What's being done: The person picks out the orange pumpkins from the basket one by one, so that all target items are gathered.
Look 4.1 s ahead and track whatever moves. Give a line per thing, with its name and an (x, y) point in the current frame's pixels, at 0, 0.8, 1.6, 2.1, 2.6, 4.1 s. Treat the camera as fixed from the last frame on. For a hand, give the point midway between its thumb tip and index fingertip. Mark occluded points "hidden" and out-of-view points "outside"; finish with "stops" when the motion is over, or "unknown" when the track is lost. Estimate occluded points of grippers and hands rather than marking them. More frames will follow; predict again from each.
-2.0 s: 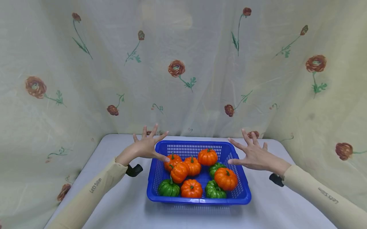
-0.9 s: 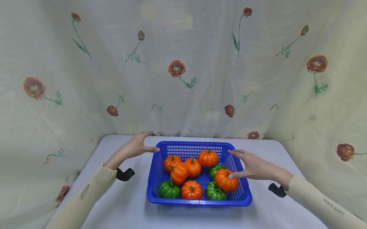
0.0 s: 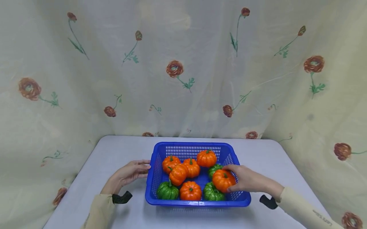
orange pumpkin: (224, 181) (230, 167) (251, 155) (250, 157) stops
right hand: (225, 175) (233, 162) (251, 150) (251, 152) (250, 154) (217, 153)

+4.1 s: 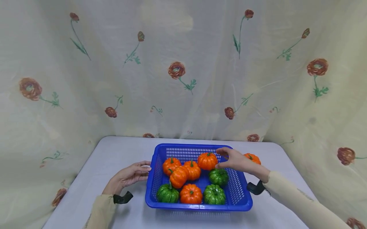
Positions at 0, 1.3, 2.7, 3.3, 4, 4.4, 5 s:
orange pumpkin: (208, 162) (211, 163) (268, 172) (264, 173) stops
right hand: (218, 155) (215, 157) (268, 166) (267, 168) (265, 157) (243, 151) (207, 158)

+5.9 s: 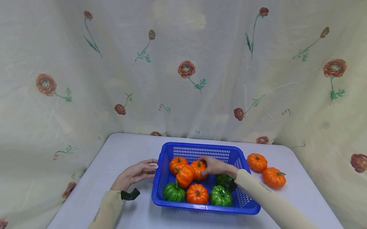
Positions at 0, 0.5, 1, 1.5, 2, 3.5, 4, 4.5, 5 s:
orange pumpkin: (198, 170) (201, 170) (207, 169) (222, 170) (256, 172) (276, 187) stops
right hand: (202, 165) (204, 164) (210, 164) (225, 164) (257, 167) (276, 179) (273, 168) (237, 160) (208, 175)

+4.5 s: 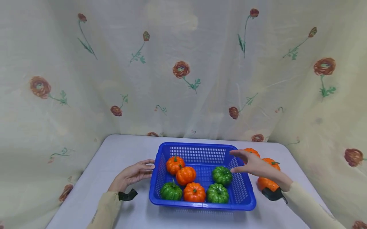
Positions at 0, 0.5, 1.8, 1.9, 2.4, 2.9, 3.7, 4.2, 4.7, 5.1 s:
orange pumpkin: (194, 193) (194, 193) (193, 192) (193, 191) (203, 183) (234, 169) (292, 173) (287, 179) stops
right hand: (232, 157) (204, 173) (199, 186) (199, 185) (208, 175) (239, 163) (293, 169) (289, 174) (286, 166) (262, 154)

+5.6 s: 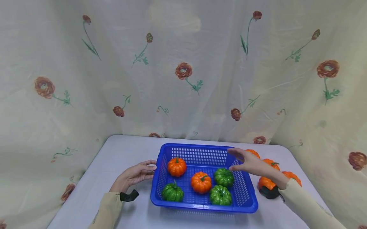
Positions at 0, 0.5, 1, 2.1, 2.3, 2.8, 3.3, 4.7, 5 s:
orange pumpkin: (201, 183) (201, 183) (201, 182) (204, 177) (209, 174) (235, 169) (279, 177) (289, 197) (289, 197)
right hand: (230, 156) (210, 167) (205, 174) (208, 170) (213, 167) (238, 161) (281, 170) unknown

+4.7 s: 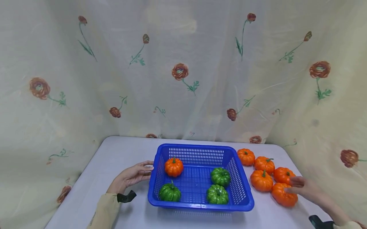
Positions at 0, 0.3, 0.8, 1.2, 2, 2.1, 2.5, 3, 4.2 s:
orange pumpkin: (174, 167) (174, 167) (174, 167) (174, 167) (173, 167) (174, 167) (176, 169) (182, 168) (269, 186)

